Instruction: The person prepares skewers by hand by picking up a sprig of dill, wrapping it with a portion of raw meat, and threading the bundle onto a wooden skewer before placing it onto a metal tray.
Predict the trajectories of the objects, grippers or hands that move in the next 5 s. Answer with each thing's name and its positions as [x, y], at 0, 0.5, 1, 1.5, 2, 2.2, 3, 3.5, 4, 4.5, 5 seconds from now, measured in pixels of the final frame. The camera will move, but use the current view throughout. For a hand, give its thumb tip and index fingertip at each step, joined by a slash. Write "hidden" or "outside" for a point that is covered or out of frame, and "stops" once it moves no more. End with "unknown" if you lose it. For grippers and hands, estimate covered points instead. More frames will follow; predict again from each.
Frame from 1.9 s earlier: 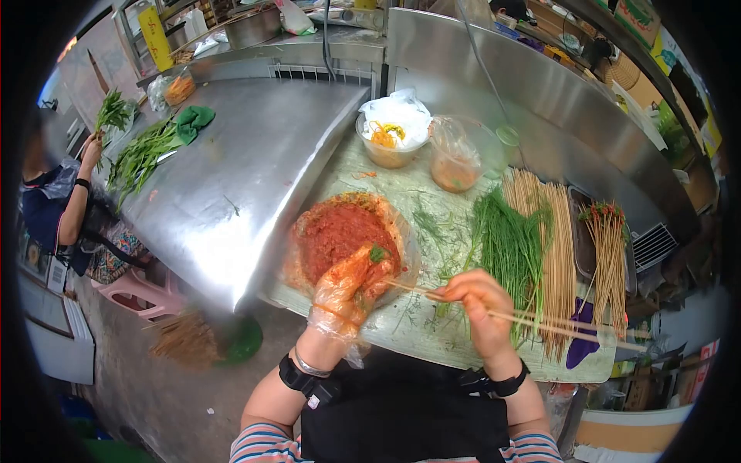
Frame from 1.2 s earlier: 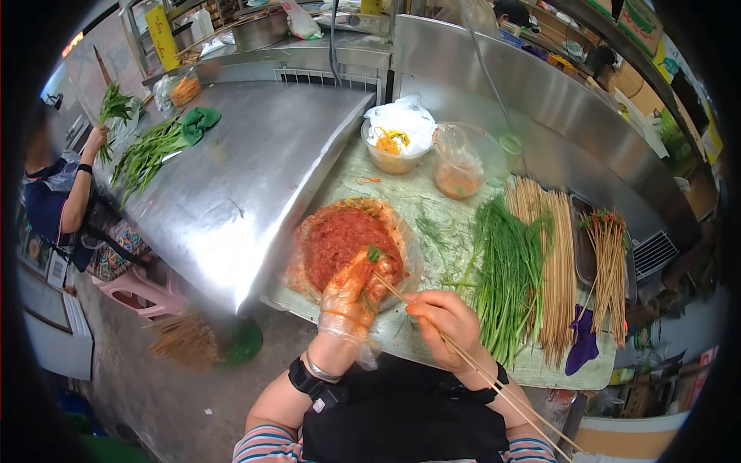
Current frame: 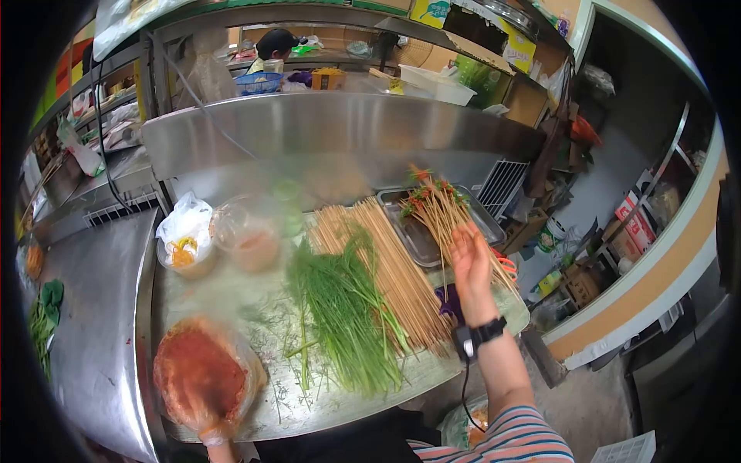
sprig of dill: hidden hidden hidden hidden [367, 274] [366, 272] [267, 356] [270, 360] [284, 386] [266, 413] [264, 418]
left hand: [188, 382]/[171, 367] [189, 382]/[178, 367] [194, 383]/[182, 367] [198, 379]/[185, 363] [206, 384]/[195, 371] [206, 384]/[197, 370] [275, 406]/[270, 384] [279, 402]/[281, 401] [288, 405]/[297, 407] [269, 406]/[279, 410] [272, 412]/[281, 414]
right hand: [480, 235]/[470, 223] [462, 230]/[448, 230] [442, 249]/[452, 226] [430, 253]/[431, 232] [373, 281]/[379, 282] [371, 269]/[367, 263] [273, 370]/[265, 369] [281, 363]/[279, 353] [292, 369]/[294, 363] [306, 329]/[307, 327] [284, 394]/[266, 388]

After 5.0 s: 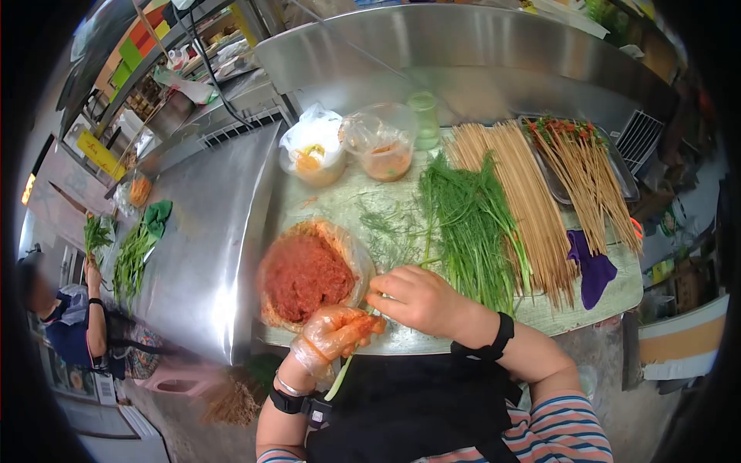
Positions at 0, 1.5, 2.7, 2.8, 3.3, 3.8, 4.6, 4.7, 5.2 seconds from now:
sprig of dill: [360, 330] [364, 302] [365, 303] [371, 314] [392, 318] [393, 320] [383, 316] [357, 317] [337, 301]
portion of raw meat: hidden hidden hidden hidden hidden [306, 284] [317, 294] [327, 296] [341, 312]
left hand: [371, 325]/[380, 329] [342, 306]/[346, 301] [356, 317]/[357, 308] [363, 323]/[364, 317] [323, 287]/[321, 275] [307, 287]/[304, 276] [302, 292]/[308, 281] [305, 295]/[321, 283] [333, 309]/[339, 291]
right hand: [390, 307]/[373, 296] [391, 280]/[389, 276] [373, 305]/[371, 300] [378, 312]/[376, 306] [404, 314]/[404, 309] [405, 315]/[405, 311] [397, 311]/[396, 303] [371, 311]/[371, 304] [346, 302]/[343, 294]

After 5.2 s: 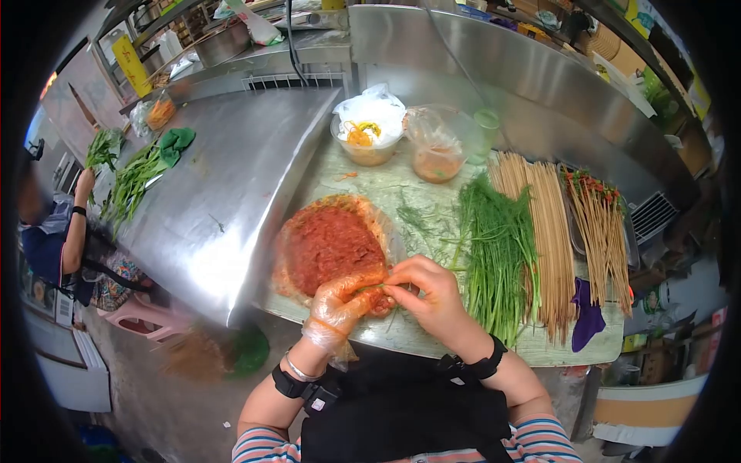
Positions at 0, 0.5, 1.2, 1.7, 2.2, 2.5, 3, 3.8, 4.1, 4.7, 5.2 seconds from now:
sprig of dill: [380, 286] [381, 264] [380, 261] [380, 261] [366, 250] [369, 259] [376, 265] [387, 275] [386, 273] stops
portion of raw meat: [377, 299] [377, 276] [375, 274] [376, 276] [367, 266] [368, 273] [376, 290] [378, 283] [377, 282] [375, 279] [373, 277]
pair of wooden skewers: hidden hidden [565, 243] [570, 226] [491, 255] [476, 290] [489, 259] [501, 257] [502, 262] [499, 254] [495, 252]
left hand: [372, 293]/[380, 276] [367, 271]/[374, 257] [364, 270]/[369, 258] [365, 271]/[370, 258] [350, 262]/[354, 244] [354, 270]/[360, 251] [368, 293]/[377, 275] [372, 283]/[378, 271] [375, 284]/[377, 268] [380, 289]/[371, 266] [375, 288]/[370, 265]
right hand: [392, 290]/[393, 281] [549, 238]/[557, 232] [555, 246]/[559, 252] [565, 238]/[567, 245] [496, 251]/[487, 248] [434, 289]/[425, 289] [462, 248]/[445, 259] [456, 247]/[441, 259] [453, 249]/[440, 261] [452, 243]/[436, 256] [448, 242]/[433, 255]

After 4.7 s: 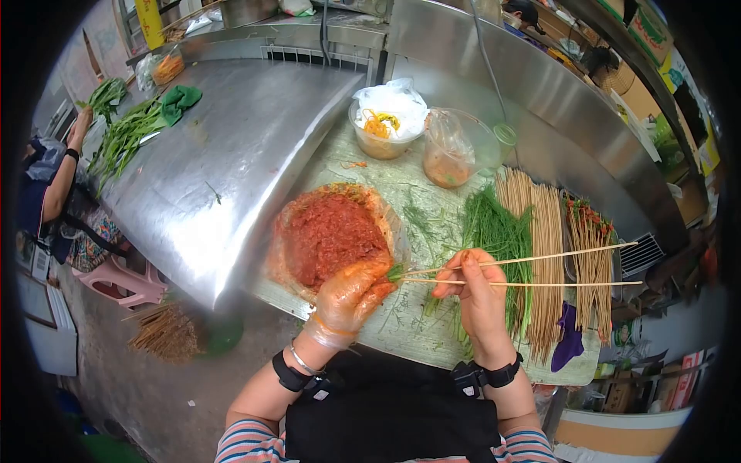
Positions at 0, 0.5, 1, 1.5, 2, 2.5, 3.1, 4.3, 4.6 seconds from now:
sprig of dill: [396, 273] [393, 271] [390, 270] [364, 249] [366, 248] [364, 243] [362, 237] hidden hidden
portion of raw meat: [386, 279] [382, 277] [380, 275] [366, 265] [366, 264] [363, 257] [358, 253] hidden hidden
pair of wooden skewers: [516, 272] [512, 269] [512, 269] [505, 321] [483, 346] [459, 361] [463, 338] hidden hidden
left hand: [389, 290]/[384, 265] [382, 288]/[382, 263] [378, 286]/[380, 262] [348, 262]/[362, 246] [349, 263]/[363, 252] [356, 259]/[359, 242] [349, 254]/[348, 238] [338, 248]/[340, 238] [342, 254]/[345, 238]
right hand: [473, 254]/[453, 265] [468, 252]/[450, 262] [464, 252]/[448, 260] [460, 290]/[440, 292] [436, 308]/[422, 305] [405, 304]/[397, 301] [399, 285]/[398, 277] [556, 256]/[553, 252] [509, 260]/[510, 252]

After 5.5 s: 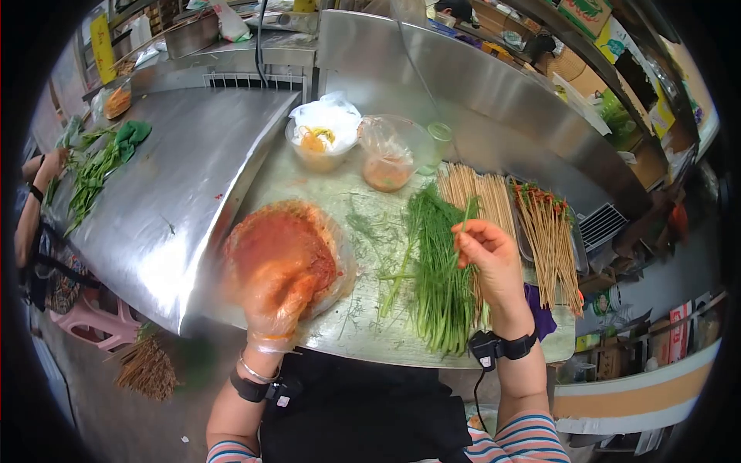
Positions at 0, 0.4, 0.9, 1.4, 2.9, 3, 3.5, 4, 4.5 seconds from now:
sprig of dill: [462, 231] [421, 258] [378, 279] [359, 281] [377, 293] [378, 296] [364, 294] [367, 301] [363, 306]
left hand: [302, 282]/[297, 264] [311, 275]/[305, 257] [363, 302]/[361, 285] [335, 294]/[337, 285] [372, 309]/[375, 303] [373, 310]/[376, 307] [356, 302]/[363, 288] [349, 303]/[351, 296] [350, 313]/[352, 302]
right hand: [461, 237]/[458, 229] [419, 258]/[421, 259] [368, 284]/[375, 283] [392, 279]/[398, 262] [383, 291]/[380, 285] [384, 292]/[382, 286] [379, 294]/[381, 290] [377, 308]/[367, 289] [370, 313]/[370, 303]

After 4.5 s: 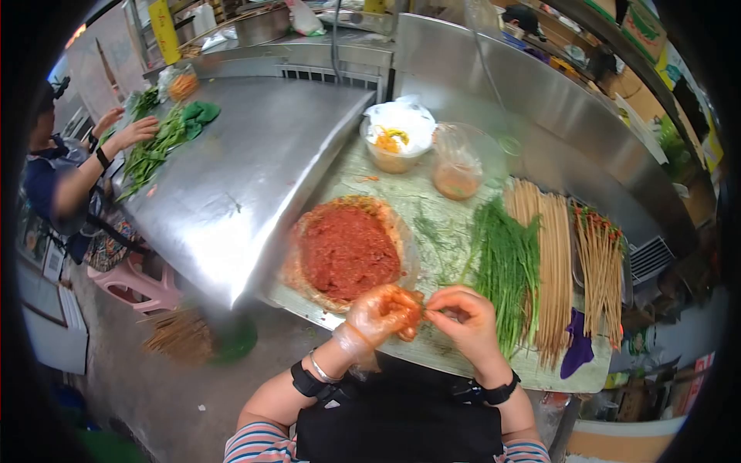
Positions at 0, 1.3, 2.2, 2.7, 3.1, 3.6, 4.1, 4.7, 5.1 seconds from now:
sprig of dill: [424, 308] [426, 325] [403, 295] [398, 269] [401, 272] [386, 263] [388, 259] [400, 273] [408, 283]
portion of raw meat: hidden [357, 253] [395, 307] [388, 281] [392, 282] [381, 278] [385, 275] [397, 296] [401, 292]
pair of wooden skewers: hidden hidden hidden hidden [561, 277] [559, 262] [489, 294] [520, 295] [531, 294]
left hand: [411, 313]/[413, 303] [355, 244]/[357, 238] [392, 303]/[401, 286] [380, 275]/[384, 263] [384, 273]/[388, 263] [373, 270]/[376, 255] [372, 269]/[376, 254] [388, 296]/[394, 277] [397, 297]/[400, 279]
right hand: [430, 316]/[432, 306] [435, 329]/[437, 324] [413, 301]/[415, 294] [556, 266]/[561, 263] [556, 279]/[558, 283] [575, 258]/[571, 258] [473, 296]/[470, 289] [496, 281]/[478, 285] [492, 279]/[475, 283]

